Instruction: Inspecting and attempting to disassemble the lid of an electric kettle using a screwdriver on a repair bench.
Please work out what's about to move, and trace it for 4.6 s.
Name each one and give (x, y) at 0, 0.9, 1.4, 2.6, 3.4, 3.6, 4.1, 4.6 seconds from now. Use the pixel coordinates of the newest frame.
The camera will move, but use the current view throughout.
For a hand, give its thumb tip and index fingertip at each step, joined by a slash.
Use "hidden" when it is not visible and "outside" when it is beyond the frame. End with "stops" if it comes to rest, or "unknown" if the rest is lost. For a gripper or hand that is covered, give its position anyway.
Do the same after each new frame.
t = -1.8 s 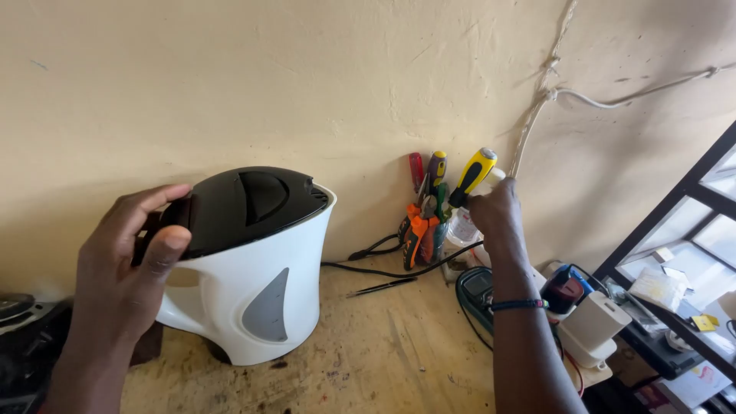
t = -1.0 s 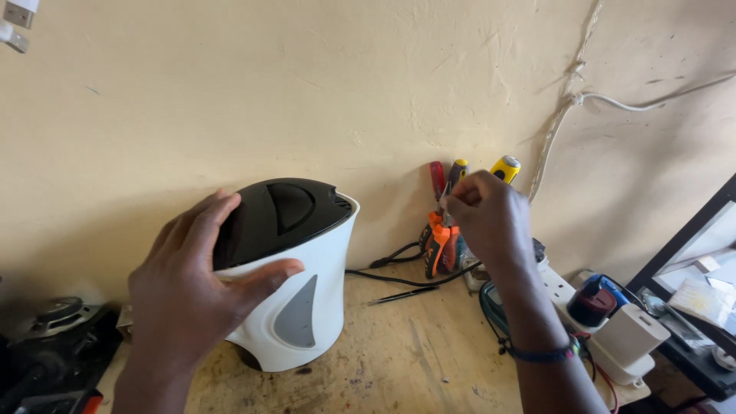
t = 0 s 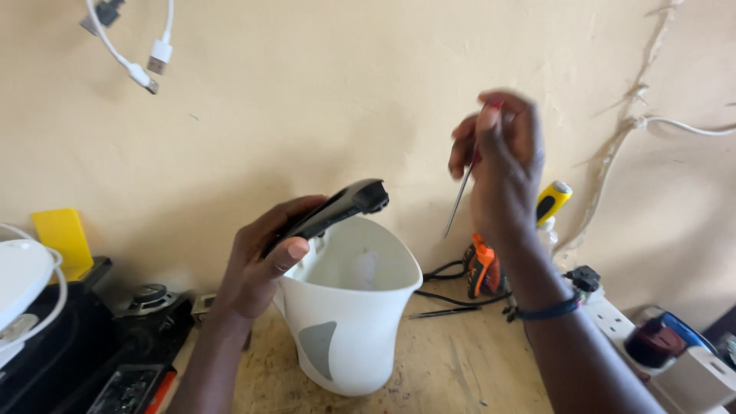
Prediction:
white electric kettle with black lid: (345, 299) (317, 295) (341, 315) (345, 323) (322, 291) (311, 288) (297, 312) (303, 311)
red-handled screwdriver: (473, 163) (364, 219) (375, 224) (380, 229) (380, 224) (388, 254) (462, 232) (452, 209)
left hand: (304, 243)/(322, 203) (251, 226)/(289, 212) (274, 259)/(322, 232) (280, 262)/(331, 240) (269, 204)/(300, 202) (267, 206)/(278, 235) (286, 200)/(278, 239) (305, 207)/(295, 242)
right hand: (489, 111)/(482, 105) (346, 228)/(344, 233) (393, 252)/(362, 245) (387, 253)/(370, 254) (366, 234)/(365, 233) (377, 214)/(368, 225) (483, 167)/(475, 171) (495, 171)/(501, 170)

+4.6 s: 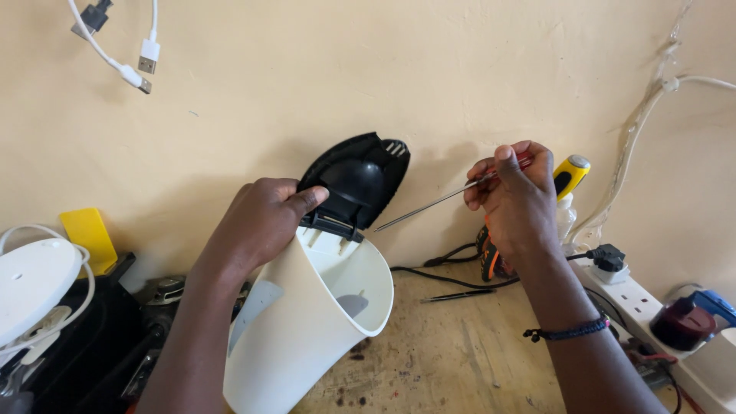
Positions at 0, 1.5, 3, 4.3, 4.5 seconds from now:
white electric kettle with black lid: (311, 297) (324, 304) (286, 331) (266, 333) (266, 334)
red-handled screwdriver: (462, 190) (456, 200) (403, 263) (397, 273) (399, 275)
left hand: (308, 195)/(301, 230) (342, 198)/(326, 233) (349, 258)/(326, 271) (331, 259)/(315, 267) (331, 259)/(312, 264)
right hand: (506, 148)/(514, 146) (491, 161)/(498, 158) (427, 237)/(421, 246) (429, 257)/(425, 259) (428, 259)/(425, 254)

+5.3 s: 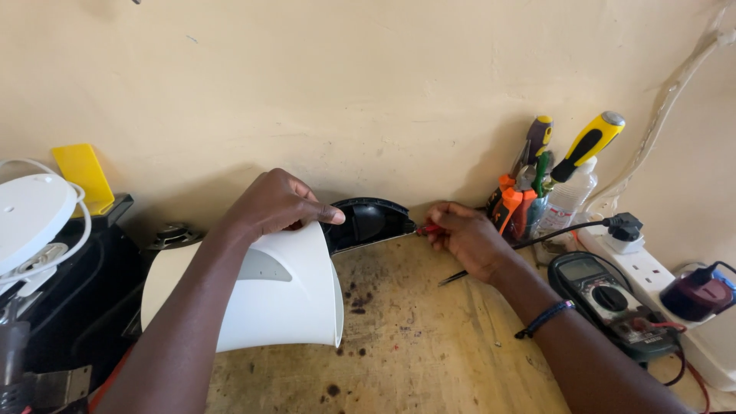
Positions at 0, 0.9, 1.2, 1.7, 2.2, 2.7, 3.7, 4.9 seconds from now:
red-handled screwdriver: (403, 235) (405, 232) (402, 235) (406, 234) (406, 233) (410, 237) (435, 261) (435, 261)
right hand: (433, 217)/(429, 215) (430, 228)/(430, 212) (436, 213)/(428, 214) (432, 223)/(432, 212) (429, 232)/(431, 214) (436, 212)/(428, 225) (434, 234)/(430, 230) (340, 259)/(332, 254)

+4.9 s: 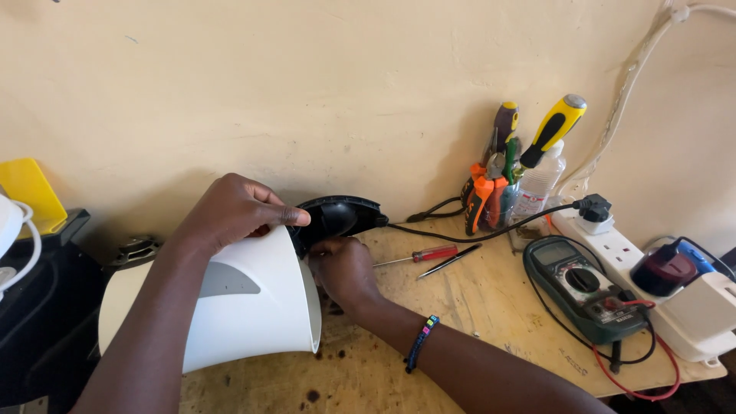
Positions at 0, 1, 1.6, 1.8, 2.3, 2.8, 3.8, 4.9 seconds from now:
white electric kettle with black lid: (236, 297) (252, 289) (250, 296) (257, 293) (253, 287) stops
red-handled screwdriver: (414, 258) (414, 258) (414, 258) (411, 259) (435, 216) (419, 198) (409, 205) (399, 201)
left hand: (303, 221)/(288, 223) (319, 211)/(293, 227) (315, 221)/(305, 219) (312, 214)/(299, 213) (312, 215)/(302, 214) (311, 216)/(304, 213) (304, 210)/(301, 211) (313, 198)/(311, 213)
right hand: (314, 259)/(306, 255) (339, 271)/(332, 271) (453, 239)/(446, 245) (438, 248)/(435, 242) (452, 212)/(445, 197) (448, 197)/(446, 182) (442, 180)/(430, 192) (416, 204)/(403, 192)

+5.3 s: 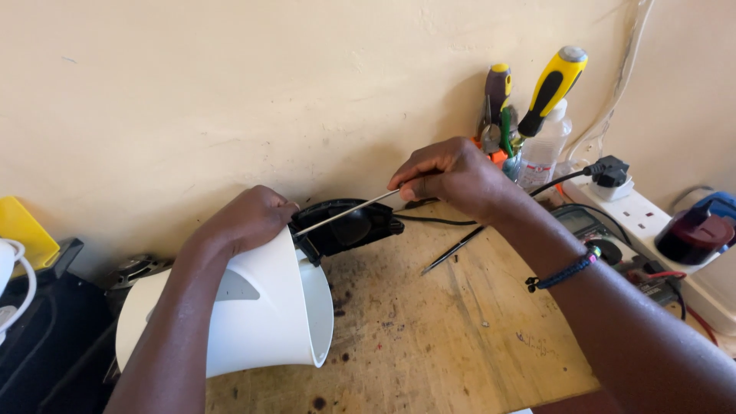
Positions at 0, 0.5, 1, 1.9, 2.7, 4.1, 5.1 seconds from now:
left hand: (290, 205)/(282, 233) (293, 205)/(280, 232) (292, 203)/(282, 229) (290, 202)/(285, 226) (290, 202)/(285, 223) (286, 202)/(279, 229) (279, 204)/(283, 218)
right hand: (399, 198)/(391, 183) (411, 175)/(412, 156) (413, 147)/(400, 149) (413, 145)/(400, 139) (395, 168)/(390, 160) (397, 153)/(391, 159) (414, 146)/(400, 158)

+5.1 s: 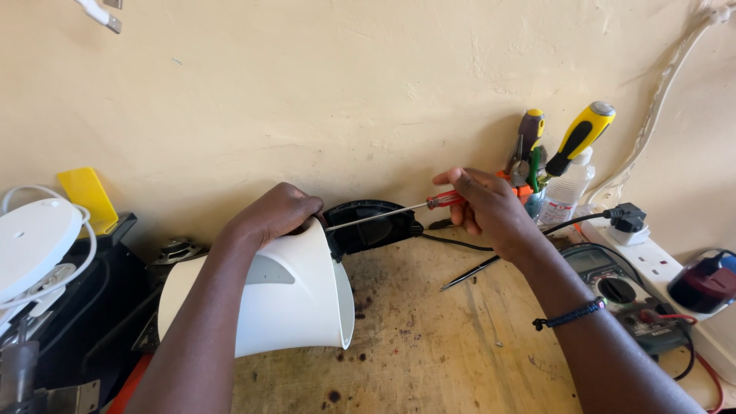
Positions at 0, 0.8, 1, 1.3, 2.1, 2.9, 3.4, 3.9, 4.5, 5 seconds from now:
red-handled screwdriver: (414, 207) (412, 204) (412, 203) (415, 200) (413, 203) (418, 195) (407, 235) (444, 277) (432, 266) hidden
right hand: (454, 169)/(437, 179) (449, 174)/(442, 179) (435, 191)/(437, 183) (439, 197)/(441, 179) (441, 172)/(439, 179) (442, 187)/(450, 172) (387, 186)/(378, 177) (337, 235)/(331, 232) (345, 227)/(344, 235) (431, 252)/(433, 253)

